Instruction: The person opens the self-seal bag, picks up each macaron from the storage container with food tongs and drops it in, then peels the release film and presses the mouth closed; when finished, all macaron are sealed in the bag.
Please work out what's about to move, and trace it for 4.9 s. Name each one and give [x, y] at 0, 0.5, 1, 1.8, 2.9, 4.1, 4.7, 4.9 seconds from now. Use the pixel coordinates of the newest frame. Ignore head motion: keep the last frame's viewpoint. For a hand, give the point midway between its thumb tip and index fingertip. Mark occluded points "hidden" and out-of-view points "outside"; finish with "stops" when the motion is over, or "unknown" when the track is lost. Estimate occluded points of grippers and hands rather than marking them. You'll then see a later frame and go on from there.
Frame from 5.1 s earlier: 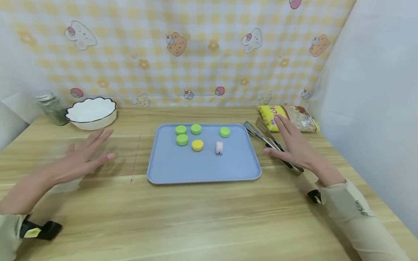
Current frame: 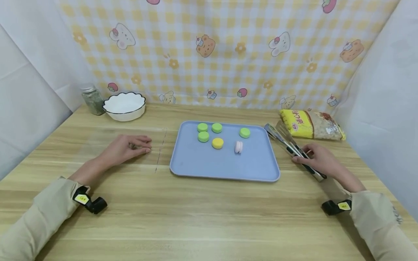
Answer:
metal food tongs: [295, 149] [295, 149] [295, 149] [295, 149] [295, 149] [295, 149] [298, 138] [298, 132]
left hand: [146, 149] [147, 148] [148, 150] [145, 147] [142, 141] [139, 138] [142, 138] [143, 139]
right hand: [296, 156] [298, 154] [298, 155] [298, 155] [298, 155] [301, 163] [307, 150] [310, 144]

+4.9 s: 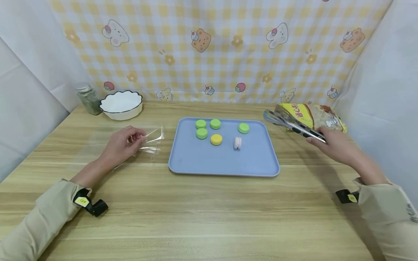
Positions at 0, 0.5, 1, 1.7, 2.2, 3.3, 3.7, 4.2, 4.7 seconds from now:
metal food tongs: [298, 126] [289, 125] [277, 132] [274, 135] [257, 127] [177, 142] [175, 144] [175, 140] [168, 144]
green macaron: [244, 128] [244, 128] [244, 128] [242, 128] [223, 116] [149, 140] [148, 143] [147, 138] [141, 143]
left hand: [140, 138] [139, 138] [139, 138] [137, 136] [137, 137] [135, 134] [132, 131] [128, 128] [128, 129]
right hand: [310, 138] [303, 134] [292, 144] [287, 144] [269, 135] [189, 148] [189, 151] [188, 148] [180, 150]

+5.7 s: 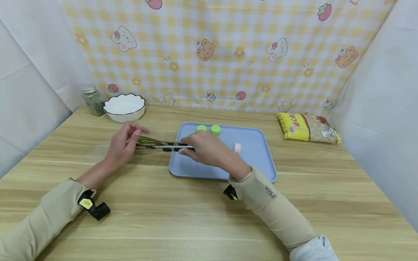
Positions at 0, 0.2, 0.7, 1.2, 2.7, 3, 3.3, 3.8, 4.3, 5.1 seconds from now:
metal food tongs: [164, 146] [163, 146] [170, 147] [168, 140] [158, 146] [157, 148] [157, 150] [182, 145] [245, 137] [265, 139]
green macaron: [138, 147] [139, 148] [142, 148] [138, 138] hidden hidden hidden hidden [133, 152] [133, 152]
left hand: [135, 130] [137, 131] [134, 124] [137, 123] [143, 126] stops
right hand: [177, 152] [176, 152] [182, 154] [182, 146] [171, 153] [170, 156] [170, 158] [196, 150] [260, 141] [280, 144]

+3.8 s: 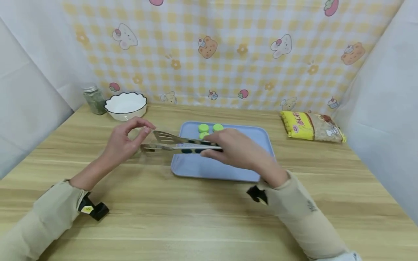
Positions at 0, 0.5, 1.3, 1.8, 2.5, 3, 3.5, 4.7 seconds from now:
metal food tongs: [184, 145] [249, 137] [269, 139] [271, 145] [275, 139] [275, 140] [263, 141] [253, 143]
pink macaron: [240, 148] [240, 148] [240, 148] [242, 147] [245, 140] [244, 139] [230, 141] [219, 143]
right hand: [199, 151] [264, 142] [284, 144] [285, 147] [292, 143] [291, 143] [279, 146] [268, 146]

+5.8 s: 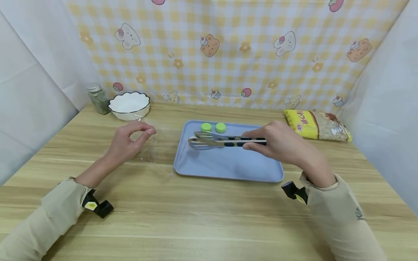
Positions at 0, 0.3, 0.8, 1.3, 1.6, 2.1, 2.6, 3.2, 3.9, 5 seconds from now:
metal food tongs: [227, 141] [216, 139] [209, 146] [205, 147] [202, 154] [191, 152] [189, 148] [220, 125] [215, 148] [213, 132]
pink macaron: [193, 141] [182, 140] [174, 148] [160, 162] [163, 162] [165, 153] [168, 148] [186, 149] [187, 152] [189, 128]
right hand: [241, 143] [229, 142] [223, 148] [220, 151] [217, 156] [206, 158] [205, 154] [234, 128] [227, 149] [221, 135]

